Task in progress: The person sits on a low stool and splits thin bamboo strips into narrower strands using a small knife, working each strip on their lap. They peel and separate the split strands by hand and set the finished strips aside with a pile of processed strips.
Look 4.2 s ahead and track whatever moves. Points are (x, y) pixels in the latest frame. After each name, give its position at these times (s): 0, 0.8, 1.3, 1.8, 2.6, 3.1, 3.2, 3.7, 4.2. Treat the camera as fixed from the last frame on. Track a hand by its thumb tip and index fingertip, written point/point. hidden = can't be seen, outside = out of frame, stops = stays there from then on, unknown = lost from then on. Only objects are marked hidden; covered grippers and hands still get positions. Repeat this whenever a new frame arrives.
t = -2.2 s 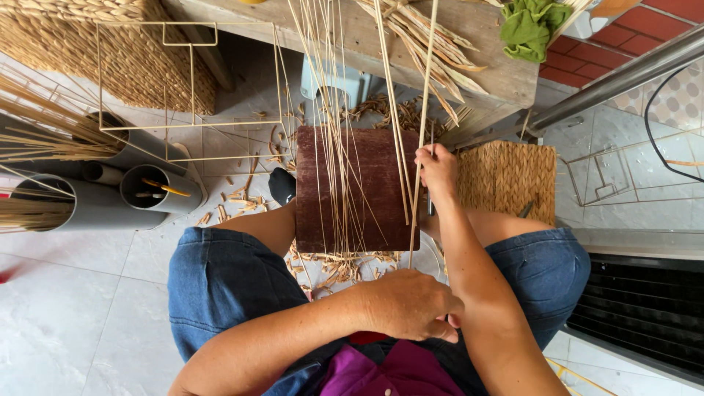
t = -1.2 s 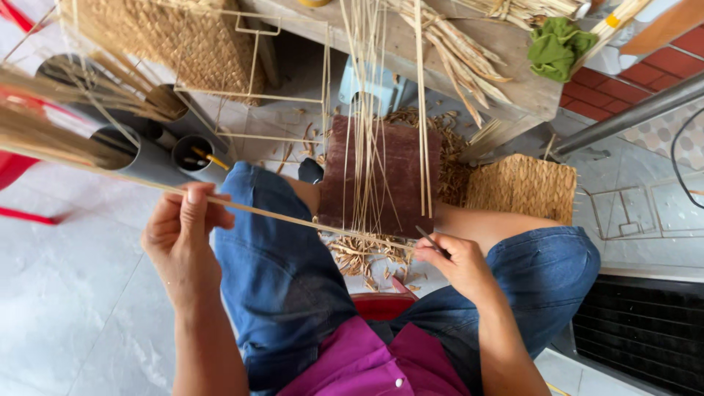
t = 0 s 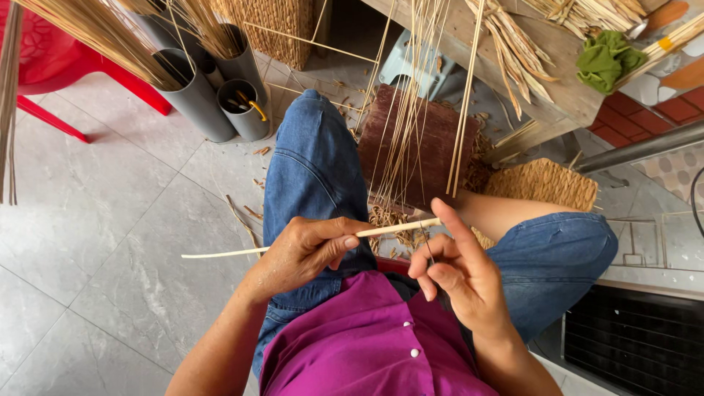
small black-handled knife: (431, 259) (390, 283) (380, 288) (379, 291) (381, 290) (385, 287) (386, 287) (392, 289) (393, 289)
long thin bamboo strip: (324, 239) (293, 233) (290, 236) (287, 232) (288, 230) (290, 228) (291, 229) stops
left hand: (358, 239)/(375, 227) (342, 245)/(351, 234) (337, 252)/(344, 242) (337, 257)/(344, 247) (339, 251)/(342, 247) (348, 251)/(347, 244) (350, 250)/(349, 244) stops
right hand: (440, 270)/(436, 216) (397, 272)/(365, 233) (388, 278)/(354, 244) (387, 282)/(356, 249) (386, 275)/(355, 245) (390, 277)/(364, 247) (392, 278)/(366, 247) (398, 278)/(369, 249) (400, 276)/(374, 250)

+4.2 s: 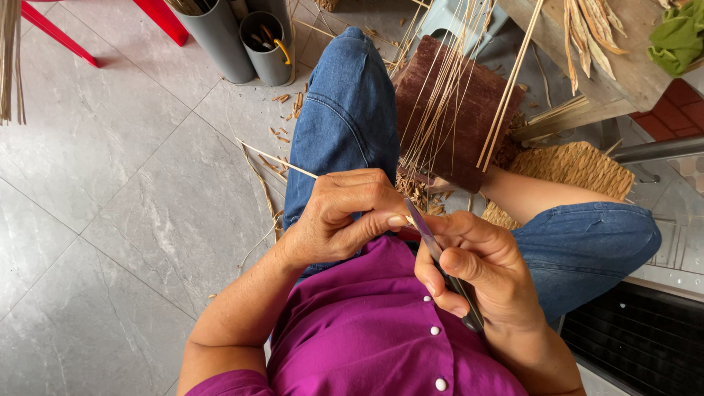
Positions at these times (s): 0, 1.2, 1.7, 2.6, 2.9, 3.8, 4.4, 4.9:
small black-handled knife: (442, 265) (448, 269) (447, 269) (445, 267) (442, 264) (437, 244) (471, 228) (467, 231)
long thin bamboo strip: (341, 188) (346, 192) (345, 194) (334, 194) (329, 195) (316, 217) (356, 209) (363, 207)
left hand: (404, 221)/(401, 216) (408, 226)/(409, 225) (409, 225)/(412, 223) (412, 227)/(414, 223) (413, 228)/(412, 226) (413, 214)/(408, 216) (404, 212)/(405, 211) (404, 207)/(408, 208)
right hand: (451, 253)/(424, 221) (462, 255)/(428, 225) (462, 254)/(427, 224) (458, 255)/(433, 228) (453, 252)/(432, 230) (449, 227)/(429, 203) (477, 214)/(457, 192) (487, 215)/(465, 193)

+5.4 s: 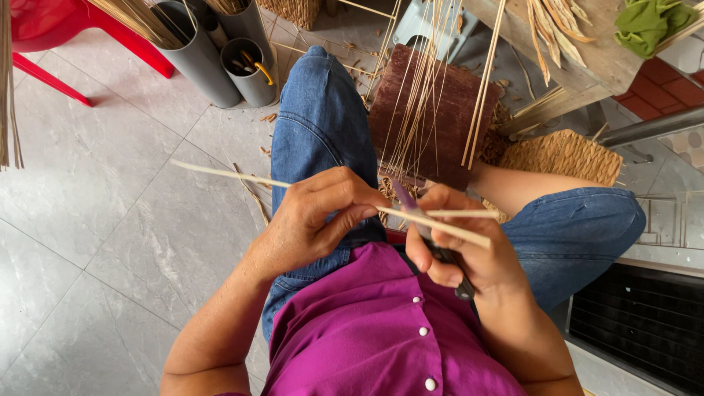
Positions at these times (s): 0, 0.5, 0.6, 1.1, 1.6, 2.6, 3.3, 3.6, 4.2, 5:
small black-handled knife: (431, 241) (428, 308) (425, 304) (467, 278) (547, 189) (468, 218) (426, 254) (438, 242) (491, 219) (464, 247)
long thin bamboo strip: (341, 199) (349, 225) (347, 224) (343, 210) (356, 157) (352, 184) (108, 177) outside (373, 193) (353, 202)
left hand: (375, 212)/(380, 205) (367, 260)/(382, 260) (365, 255)/(379, 257) (363, 221)/(365, 211) (361, 229)/(358, 220) (295, 184)/(322, 173) outside outside (278, 204)/(298, 198) (407, 208)/(413, 199)
right hand: (442, 231)/(419, 211) (439, 305)/(407, 288) (440, 300)/(409, 286) (476, 281)/(434, 217) (573, 175)/(551, 143) (483, 200)/(452, 172) (427, 230)/(395, 220) (436, 220)/(405, 210) (491, 205)/(478, 161) (436, 256)/(402, 234)

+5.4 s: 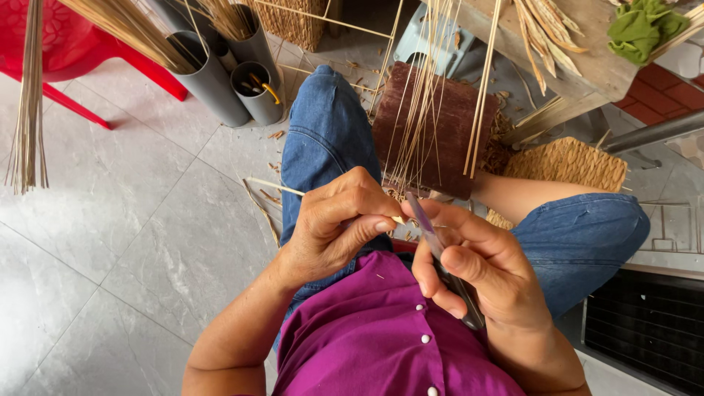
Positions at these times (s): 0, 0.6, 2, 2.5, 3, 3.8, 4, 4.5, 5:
small black-handled knife: (440, 261) (423, 259) (424, 256) (424, 256) (421, 253) (430, 248) (421, 242) (440, 231) (458, 221)
long thin bamboo strip: (336, 204) (321, 197) (320, 200) (316, 204) (314, 209) (307, 217) (315, 222) (343, 213) (381, 204)
left hand: (395, 224)/(394, 217) (382, 226)/(380, 220) (388, 227)/(384, 224) (390, 229)/(387, 230) (398, 229)/(397, 225) (395, 226)/(393, 223) (392, 221)/(394, 221) (378, 213)/(379, 218) (377, 210)/(377, 217)
right hand: (455, 251)/(420, 203) (433, 248)/(400, 218) (432, 249)/(407, 225) (429, 246)/(411, 229) (426, 236)/(416, 225) (432, 232)/(417, 218) (429, 225)/(415, 211) (453, 210)/(432, 197) (461, 206)/(440, 191)

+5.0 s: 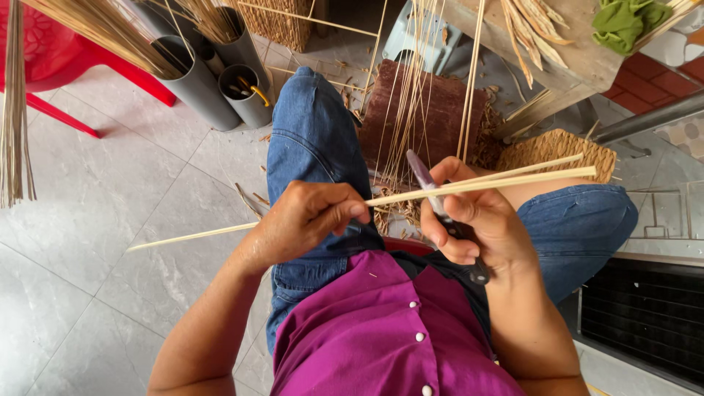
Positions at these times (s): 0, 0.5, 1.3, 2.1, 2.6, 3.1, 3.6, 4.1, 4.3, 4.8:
small black-handled knife: (444, 218) (411, 220) (356, 233) (350, 241) (457, 210) (498, 117) (498, 106) (504, 101) (518, 94) (572, 102)
long thin bamboo strip: (368, 204) (413, 189) (414, 121) (409, 94) (450, 87) (485, 82) (513, 44) (516, 46) (524, 43) (574, 74)
flat split bamboo strip: hidden hidden hidden hidden hidden hidden (451, 36) (413, 47) (440, 79) (524, 41)
left hand: (365, 209)/(365, 217) (353, 167)/(348, 131) (569, 8)/(540, 33) unknown
right hand: (447, 202)/(427, 188) (411, 197)/(394, 187) (335, 209)/(319, 200) (325, 233)/(310, 231) (450, 186)/(432, 186) (485, 98)/(480, 96) (488, 89)/(483, 95) (497, 77)/(492, 82) (511, 75)/(504, 78) (562, 84)/(555, 85)

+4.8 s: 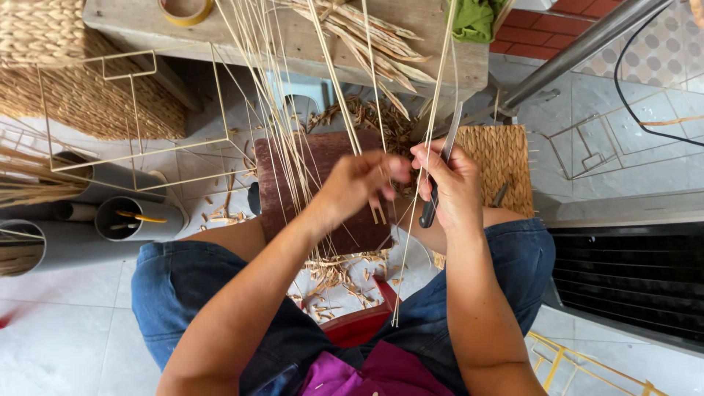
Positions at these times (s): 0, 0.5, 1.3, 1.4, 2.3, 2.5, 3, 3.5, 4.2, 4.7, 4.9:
small black-handled knife: (441, 167) (419, 186) (415, 200) (412, 197) (420, 202) (424, 198) (440, 191) (440, 196) (452, 185) (460, 213) (440, 233)
long thin bamboo strip: (430, 137) (401, 161) (386, 178) (388, 179) (392, 206) (387, 218) (375, 250) (349, 296) (331, 292) (283, 285) (353, 274)
thin curled bamboo strand: hidden hidden hidden hidden (396, 185) (411, 146) (413, 221) (415, 272) (413, 269) (374, 293) (366, 314)
left hand: (392, 168)/(398, 164) (396, 205)/(394, 204) (368, 206)/(375, 202) (369, 210)/(375, 206) (361, 234)/(371, 239) (349, 259)/(357, 264) (302, 346)/(309, 349) (301, 355)/(317, 347) (305, 324)/(321, 323) (293, 306)/(302, 306) (350, 279)/(353, 276)
right hand: (422, 152)/(418, 153) (401, 173)/(395, 176) (411, 207)/(398, 171) (411, 205)/(399, 169) (415, 198)/(405, 170) (420, 194)/(410, 173) (437, 181)/(433, 158) (434, 186)/(426, 170) (454, 168)/(445, 154) (454, 201)/(447, 186) (435, 221)/(428, 205)

